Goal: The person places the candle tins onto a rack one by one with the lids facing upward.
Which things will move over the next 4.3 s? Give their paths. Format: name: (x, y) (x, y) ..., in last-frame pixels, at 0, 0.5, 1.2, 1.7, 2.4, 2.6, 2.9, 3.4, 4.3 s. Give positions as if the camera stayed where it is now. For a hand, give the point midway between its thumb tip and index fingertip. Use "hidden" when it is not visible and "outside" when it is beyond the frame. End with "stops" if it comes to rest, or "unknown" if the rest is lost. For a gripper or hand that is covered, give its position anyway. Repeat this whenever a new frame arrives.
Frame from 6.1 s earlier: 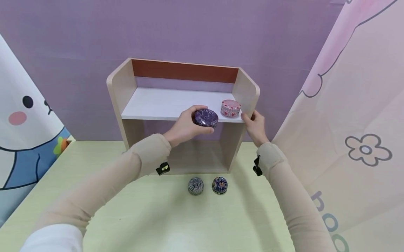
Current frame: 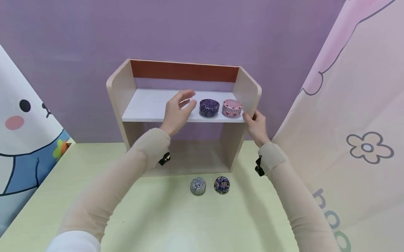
left hand: (193, 96) (197, 124) (200, 163) (201, 178) (200, 189) stops

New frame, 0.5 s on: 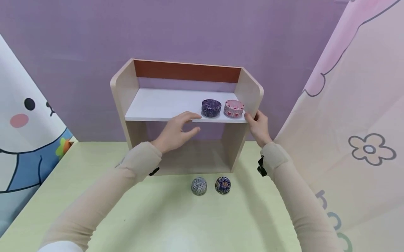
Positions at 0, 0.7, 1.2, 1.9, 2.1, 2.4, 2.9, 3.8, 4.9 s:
left hand: (199, 123) (202, 163) (202, 178) (201, 189) (201, 189) (201, 189) (201, 189) (202, 189) (196, 183)

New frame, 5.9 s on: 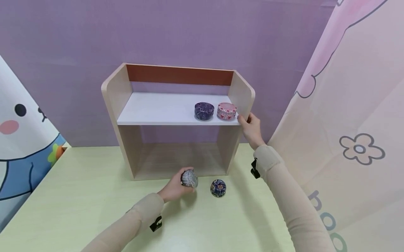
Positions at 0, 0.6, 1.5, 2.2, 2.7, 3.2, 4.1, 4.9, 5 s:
black and white patterned candle tin: (189, 179) (191, 176) (191, 177) (190, 175) (191, 168) (188, 166) (185, 137) (181, 117) (181, 114)
left hand: (193, 179) (194, 176) (193, 178) (193, 176) (193, 170) (191, 168) (188, 137) (183, 115) (184, 113)

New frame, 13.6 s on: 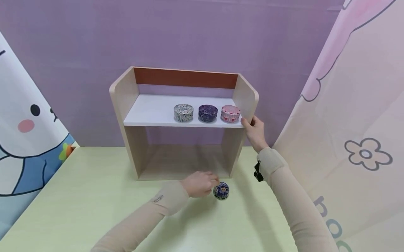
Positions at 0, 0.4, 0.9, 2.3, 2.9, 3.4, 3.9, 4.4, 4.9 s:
navy floral candle tin: (221, 190) (221, 190) (221, 190) (223, 192) (217, 188) (213, 185) (207, 183) (202, 181) (199, 180)
left hand: (214, 187) (220, 194) (225, 196) (222, 195) (216, 193) (211, 185) (206, 184) (204, 182) (202, 180)

